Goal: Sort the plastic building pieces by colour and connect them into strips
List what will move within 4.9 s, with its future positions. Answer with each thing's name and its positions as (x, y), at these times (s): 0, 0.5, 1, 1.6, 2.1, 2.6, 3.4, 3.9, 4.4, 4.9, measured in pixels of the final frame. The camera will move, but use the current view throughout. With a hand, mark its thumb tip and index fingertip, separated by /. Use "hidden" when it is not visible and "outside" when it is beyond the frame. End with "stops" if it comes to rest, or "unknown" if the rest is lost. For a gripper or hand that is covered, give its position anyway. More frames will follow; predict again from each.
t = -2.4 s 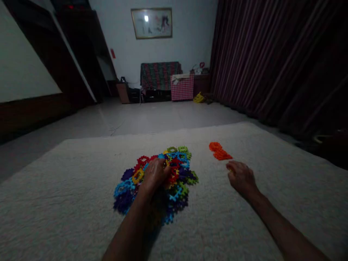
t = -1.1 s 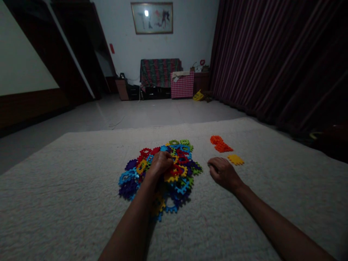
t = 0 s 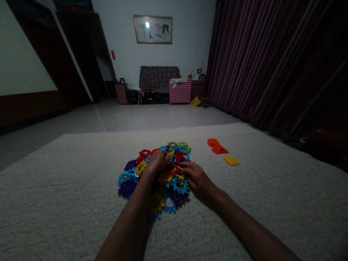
yellow ring gear piece: hidden (187, 162) (206, 158) (218, 162) (229, 164) (229, 164) (229, 164) (229, 164) hidden hidden
yellow square window piece: (141, 167) (141, 167) (141, 167) (144, 167) (146, 166) (151, 169) hidden hidden (171, 169) (175, 163)
solid yellow gear piece: hidden (165, 177) (165, 177) (165, 177) (165, 177) (164, 172) (170, 163) (185, 159) (206, 163) (232, 169)
left hand: (167, 156)/(167, 161) (182, 154)/(182, 159) (180, 151)/(181, 157) (150, 152)/(152, 151) (148, 166)/(146, 161) (147, 164)/(151, 160) (161, 159)/(166, 154) (169, 166)/(169, 166) (169, 173)/(168, 174) (171, 164)/(169, 173)
right hand: (185, 176)/(180, 174) (194, 161)/(192, 160) (209, 157)/(208, 155) (225, 162)/(221, 153) (166, 180)/(169, 171) (166, 176)/(165, 173) (175, 160)/(173, 161) (188, 156)/(187, 152) unknown

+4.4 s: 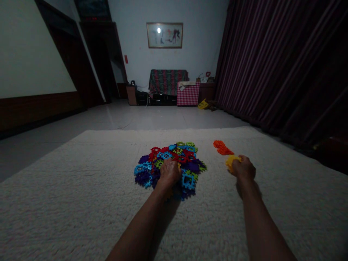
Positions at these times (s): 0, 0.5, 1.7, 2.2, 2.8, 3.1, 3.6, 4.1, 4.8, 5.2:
yellow square window piece: (179, 165) (183, 159) hidden hidden hidden hidden hidden hidden hidden hidden
yellow square window piece: (166, 192) (166, 192) (167, 190) (177, 188) (220, 166) (222, 165) stops
solid yellow gear piece: (212, 161) (235, 166) hidden hidden hidden hidden hidden hidden hidden hidden
solid yellow square piece: hidden hidden hidden hidden hidden hidden hidden hidden (158, 161) (156, 152)
left hand: (178, 168)/(177, 169) (180, 159)/(178, 168) (168, 196)/(165, 187) (177, 184)/(172, 189) (168, 157)/(168, 154) (172, 162)/(170, 155) (173, 157)/(172, 158) (156, 158)/(155, 161) (157, 162)/(155, 164) (154, 153)/(154, 155)

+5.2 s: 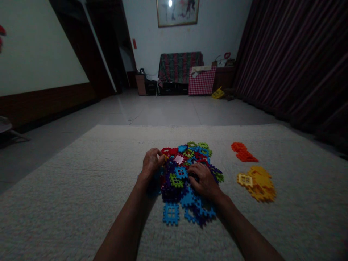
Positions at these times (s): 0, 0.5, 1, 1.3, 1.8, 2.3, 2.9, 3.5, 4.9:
solid yellow square piece: (164, 157) (184, 164) (216, 164) (224, 167) (239, 173) (239, 173) (239, 173) hidden hidden
yellow toothed piece: hidden hidden hidden hidden hidden (167, 179) (164, 183) (238, 174) (239, 170)
left hand: (163, 157)/(163, 158) (182, 157)/(180, 159) (177, 169)/(177, 165) (178, 188)/(181, 167) (168, 170)/(174, 163) (163, 166)/(169, 160) (164, 166)/(168, 162) (192, 158)/(193, 154) (178, 160)/(177, 159)
right hand: (190, 176)/(188, 175) (191, 168)/(191, 157) (219, 158)/(214, 154) (238, 162)/(236, 155) (186, 178)/(180, 178) (175, 184)/(170, 181) (171, 181)/(169, 181) (239, 166)/(233, 162) (187, 150)/(186, 151)

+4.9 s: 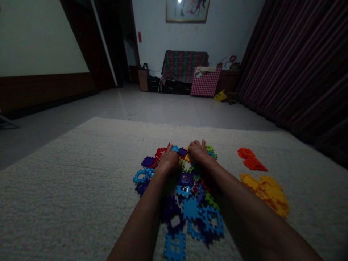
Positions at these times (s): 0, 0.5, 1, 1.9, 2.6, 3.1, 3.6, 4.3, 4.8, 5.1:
yellow ring gear piece: (188, 156) (192, 150) (206, 154) (246, 185) hidden hidden hidden hidden hidden hidden
right hand: (190, 152)/(189, 153) (193, 149)/(192, 147) (206, 152)/(204, 153) (243, 192)/(241, 180) (270, 205)/(262, 181) (271, 190)/(265, 179) (279, 188)/(272, 181) (284, 186)/(276, 178) (280, 182)/(271, 176) (276, 190)/(275, 177)

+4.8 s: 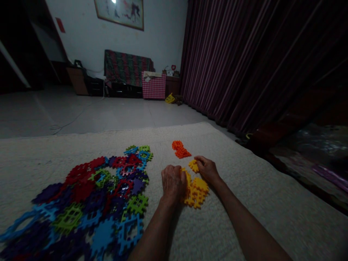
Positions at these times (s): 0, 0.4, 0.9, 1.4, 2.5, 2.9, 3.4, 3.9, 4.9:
solid yellow square piece: (200, 184) (200, 184) (200, 184) (200, 184) (193, 161) stops
solid yellow square piece: hidden hidden (185, 178) (185, 178) (185, 178) (183, 178) (186, 178) (190, 162) hidden
left hand: (181, 172)/(181, 170) (178, 169)/(179, 165) (174, 168)/(177, 163) (174, 167)/(176, 163) (171, 168)/(175, 162) (168, 169)/(173, 162) (170, 167)/(174, 161) (185, 169)/(186, 166) (175, 166)/(176, 161)
right hand: (198, 161)/(193, 158) (196, 169)/(196, 158) (195, 170)/(193, 159) (204, 182)/(203, 176) (191, 162)/(193, 159) (187, 179)/(188, 179) (189, 175)/(191, 175) (194, 159)/(194, 159) unknown

